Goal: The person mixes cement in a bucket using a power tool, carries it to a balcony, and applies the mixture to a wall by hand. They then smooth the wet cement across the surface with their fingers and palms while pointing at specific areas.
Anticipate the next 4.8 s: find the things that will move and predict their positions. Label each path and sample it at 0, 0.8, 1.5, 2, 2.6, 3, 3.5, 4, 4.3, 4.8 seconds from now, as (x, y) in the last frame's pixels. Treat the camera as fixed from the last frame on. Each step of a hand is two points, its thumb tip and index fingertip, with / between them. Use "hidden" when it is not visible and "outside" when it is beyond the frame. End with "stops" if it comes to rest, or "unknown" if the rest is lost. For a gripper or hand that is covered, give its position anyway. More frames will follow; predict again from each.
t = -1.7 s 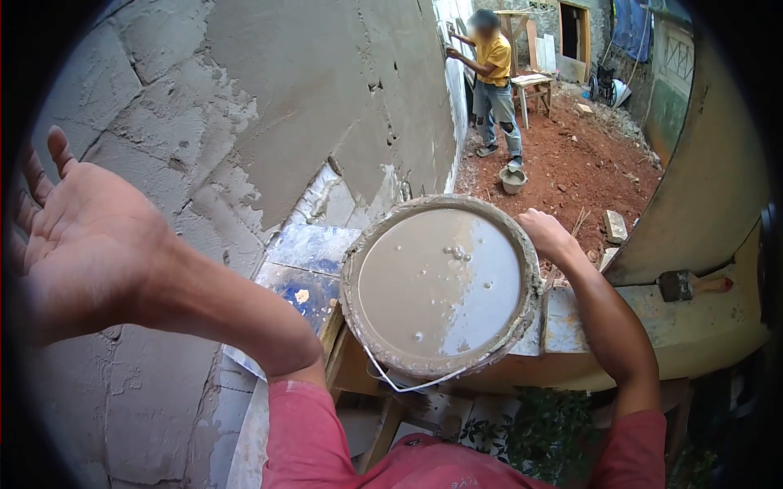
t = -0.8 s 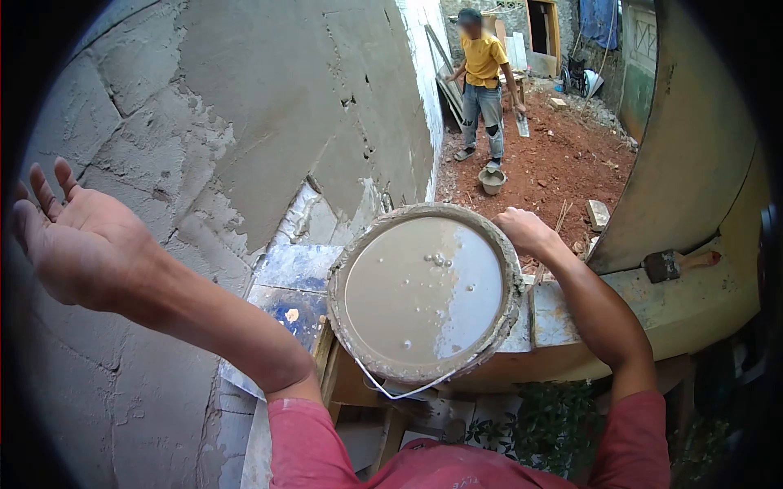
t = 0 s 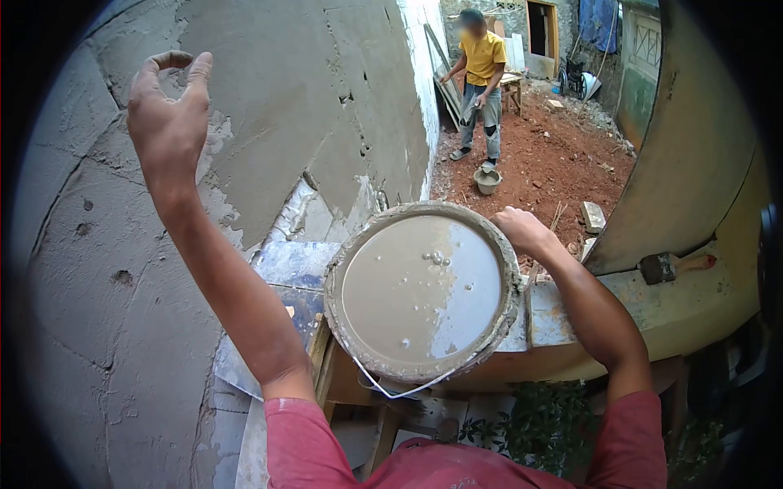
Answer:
left hand: (211, 51)/(188, 59) (165, 58)/(137, 46) (106, 78)/(111, 57) unknown

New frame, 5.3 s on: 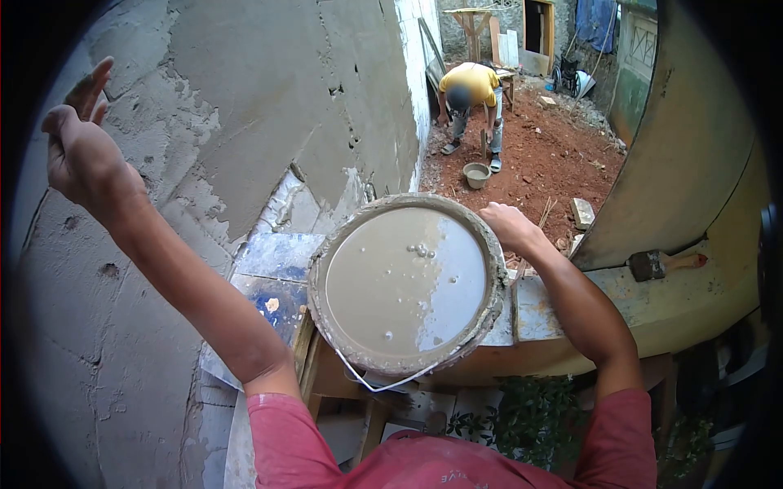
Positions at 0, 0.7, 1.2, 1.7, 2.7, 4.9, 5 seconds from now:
left hand: (76, 92)/(92, 71) (89, 77)/(94, 77) (83, 82)/(90, 80) (96, 72)/(98, 72) unknown
right hand: (485, 227)/(483, 227) (487, 230)/(486, 226) (484, 229)/(487, 226) (483, 230)/(486, 227) (473, 215)/(469, 213) unknown

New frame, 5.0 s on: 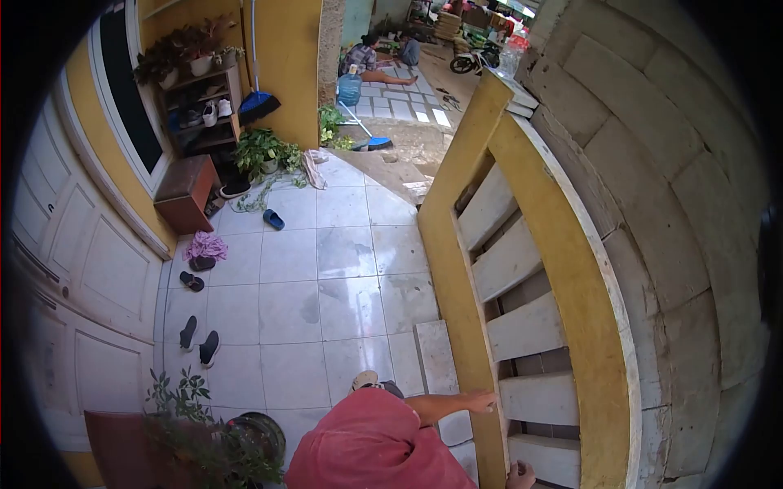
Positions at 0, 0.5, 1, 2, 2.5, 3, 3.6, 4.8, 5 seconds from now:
left hand: (492, 409)/(491, 402) (449, 338)/(447, 331) (469, 289)/(468, 287) (454, 214)/(455, 212) (471, 250)/(476, 251) (436, 223)/(434, 227) (444, 291)/(438, 289) (490, 447)/(492, 442) (539, 473)/(558, 467)
right hand: (508, 472)/(518, 465) (510, 417)/(511, 419) (498, 379)/(499, 383) (458, 249)/(459, 254) (495, 236)/(500, 243) (412, 352)/(408, 367) (359, 395)/(351, 396) (342, 472)/(334, 466) outside

